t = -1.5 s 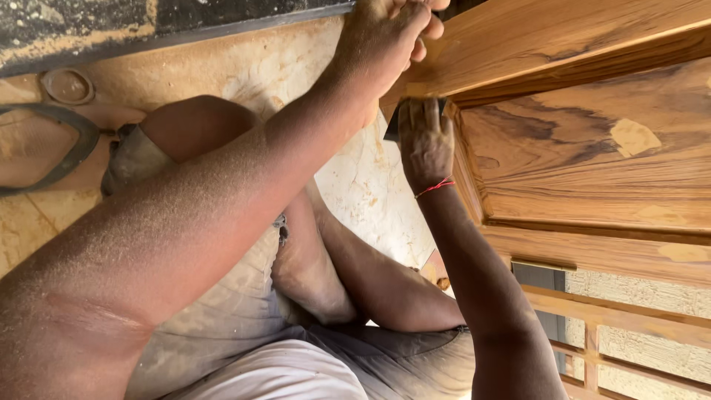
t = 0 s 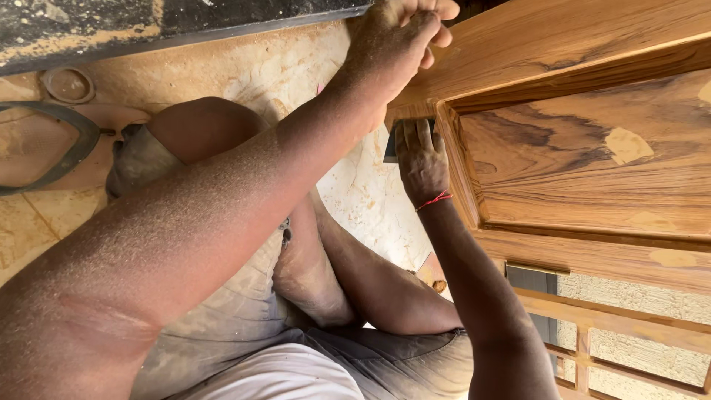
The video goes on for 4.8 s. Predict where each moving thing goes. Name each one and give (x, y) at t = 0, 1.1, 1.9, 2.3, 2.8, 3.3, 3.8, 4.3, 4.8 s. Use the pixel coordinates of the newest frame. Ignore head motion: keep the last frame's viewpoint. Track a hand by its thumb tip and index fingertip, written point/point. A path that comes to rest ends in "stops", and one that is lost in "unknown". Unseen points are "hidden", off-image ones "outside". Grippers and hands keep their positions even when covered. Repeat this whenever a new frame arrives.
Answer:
flat metal putty scraper blade: (402, 141) (395, 132) (394, 141) (395, 136) (380, 149) hidden hidden hidden hidden
left hand: (434, 12)/(450, 16) (438, 14)/(455, 18) (446, 8)/(461, 13) (447, 13)/(458, 19) outside/(456, 2) outside outside/(454, 0) outside/(451, 0) outside/(449, 1)
right hand: (404, 148)/(405, 121) (394, 148)/(393, 122) (388, 150)/(390, 128) (388, 148)/(390, 133) (384, 153)/(386, 136) (385, 140)/(383, 117) (378, 126)/(380, 107) (381, 125)/(382, 104) (381, 119)/(386, 101)

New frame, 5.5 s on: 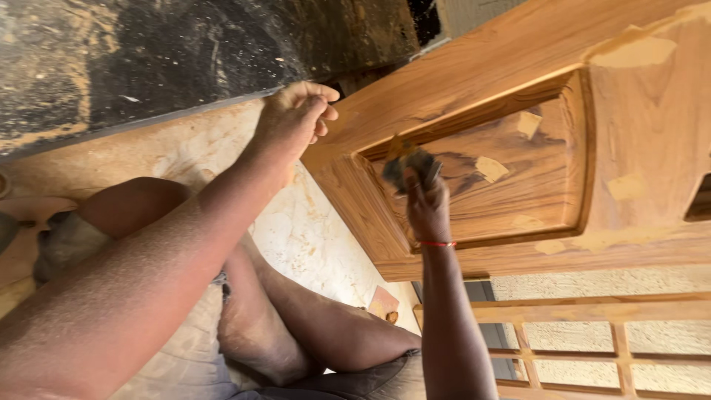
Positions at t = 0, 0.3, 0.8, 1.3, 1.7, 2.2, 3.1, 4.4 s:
flat metal putty scraper blade: (407, 167) (435, 146) (430, 132) (414, 147) (442, 119) (409, 138) (451, 111) (444, 97)
right hand: (409, 171)/(401, 169) (445, 145)/(440, 128) (425, 146)/(421, 116) (425, 159)/(415, 126) (453, 128)/(455, 106) (425, 139)/(423, 135) (459, 121)/(463, 100) (455, 108)/(452, 97)

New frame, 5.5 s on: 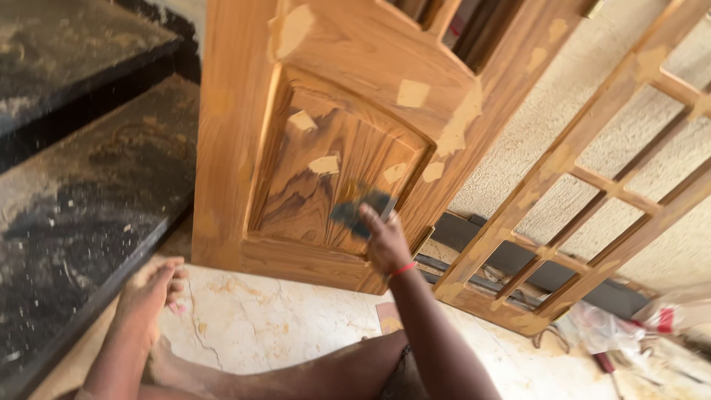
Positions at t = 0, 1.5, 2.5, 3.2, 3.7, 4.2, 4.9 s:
flat metal putty scraper blade: (361, 211) (343, 120) (363, 128) (361, 123) (336, 113) (343, 116) (371, 255)
left hand: (171, 266)/(181, 262) (172, 290)/(182, 287) (173, 284)/(183, 280) (176, 283)/(185, 279) (173, 284)/(183, 279) (172, 281)/(183, 276) (187, 290)/(194, 289)
right hand: (364, 209)/(362, 211) (350, 133)/(343, 101) (376, 135)/(360, 118) (374, 128)/(360, 109) (344, 124)/(335, 93) (352, 124)/(342, 100) (372, 250)/(364, 248)

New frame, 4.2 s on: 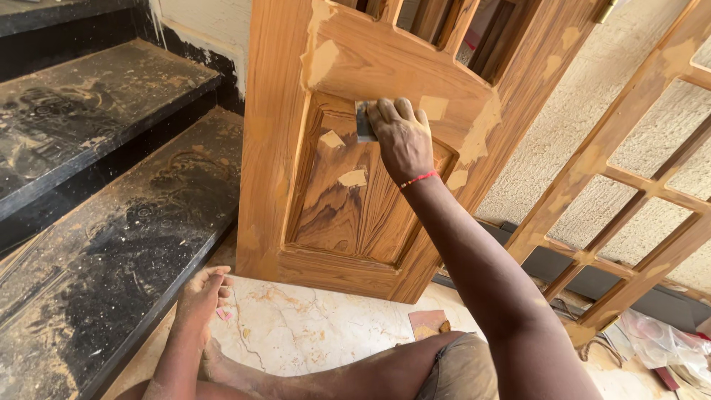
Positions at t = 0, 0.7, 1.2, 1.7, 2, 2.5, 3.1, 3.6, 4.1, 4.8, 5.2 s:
flat metal putty scraper blade: (372, 120) (401, 252) (468, 156) (459, 140) (461, 140) (462, 138) (470, 116) (481, 115) (476, 115) (462, 125) (459, 106)
left hand: (221, 274)/(230, 270) (233, 283)/(238, 283) (243, 292)/(243, 292) stops
right hand: (381, 126)/(371, 105) (401, 246)/(394, 245) (473, 168)/(474, 149) (467, 151)/(465, 124) (479, 145)/(472, 122) (474, 146)/(470, 124) (484, 128)/(480, 101) (498, 125)/(491, 100) (494, 128)/(482, 103) (474, 140)/(468, 112) (474, 120)/(471, 89)

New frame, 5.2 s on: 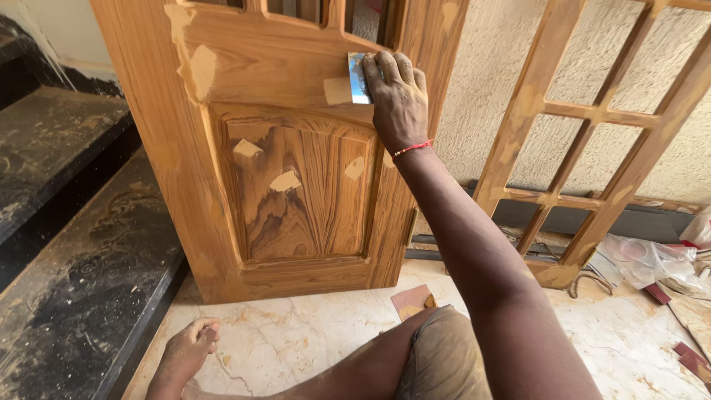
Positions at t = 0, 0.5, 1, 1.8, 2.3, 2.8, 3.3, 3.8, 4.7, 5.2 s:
flat metal putty scraper blade: (364, 78) (371, 73) (370, 78) (371, 74) (359, 60) (392, 62) (427, 151) (355, 261) (371, 249) (412, 234)
left hand: (215, 326)/(216, 325) (217, 325)/(216, 325) (218, 323)/(218, 322) (216, 321)/(216, 319) (215, 320)/(215, 318) (217, 320)/(217, 316) (219, 321)/(219, 318) (222, 325)/(220, 322) (233, 325)/(230, 321) (235, 325)/(232, 319)
right hand: (386, 89)/(370, 56) (389, 72)/(374, 53) (389, 69)/(371, 59) (392, 77)/(378, 48) (373, 49)/(359, 43) (404, 56)/(388, 48) (419, 157)/(416, 158) (351, 258)/(347, 259) (373, 243)/(369, 243) (411, 234)/(410, 233)

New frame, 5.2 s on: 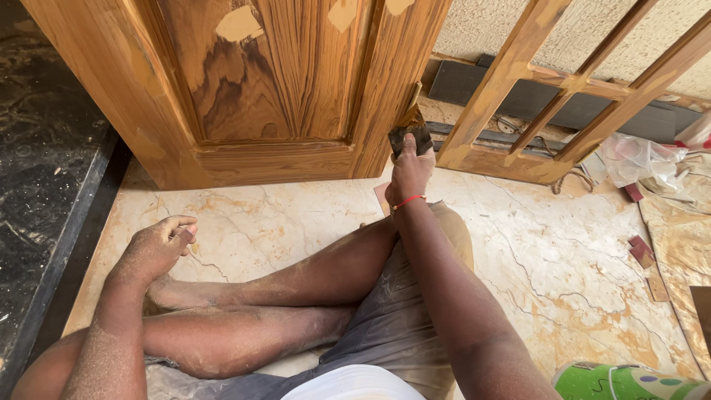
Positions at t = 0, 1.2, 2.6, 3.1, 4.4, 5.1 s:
flat metal putty scraper blade: (410, 136) (379, 110) (405, 97) (371, 146) (370, 161) (373, 168)
right hand: (409, 135)/(407, 134) (374, 133)/(382, 101) (396, 111)/(402, 84) (365, 148)/(365, 140) (364, 162)/(369, 157) (365, 173)/(365, 171)

